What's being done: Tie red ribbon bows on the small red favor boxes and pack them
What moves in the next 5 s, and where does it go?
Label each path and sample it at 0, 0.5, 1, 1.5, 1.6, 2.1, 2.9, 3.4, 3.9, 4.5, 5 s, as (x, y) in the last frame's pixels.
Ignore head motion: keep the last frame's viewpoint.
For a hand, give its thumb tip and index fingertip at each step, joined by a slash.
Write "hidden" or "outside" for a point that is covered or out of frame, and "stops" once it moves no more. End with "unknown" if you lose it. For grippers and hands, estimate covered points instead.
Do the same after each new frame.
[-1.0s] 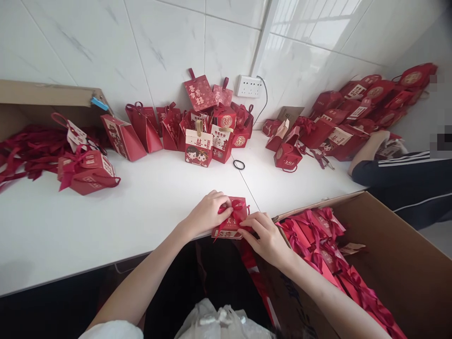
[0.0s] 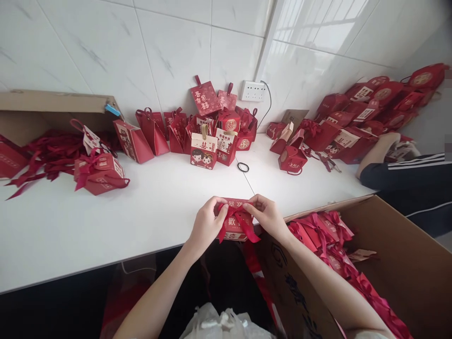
left hand: (226, 205)/(227, 206) (222, 206)/(226, 208) (224, 205)/(225, 206) (223, 206)/(225, 207) (221, 205)/(225, 206) (235, 211)/(236, 212) (236, 211)/(236, 213) (237, 211)/(237, 212) (237, 210)/(236, 213) (233, 206)/(235, 199) (225, 203)/(226, 204)
right hand: (243, 203)/(247, 209) (247, 205)/(249, 205) (229, 236)/(235, 220) (226, 228)/(225, 231) (230, 231)/(227, 235) (234, 235)/(232, 237) (227, 244)/(227, 247) (255, 216)/(262, 229) (252, 226)/(264, 239) (250, 202)/(258, 215) (246, 205)/(256, 215)

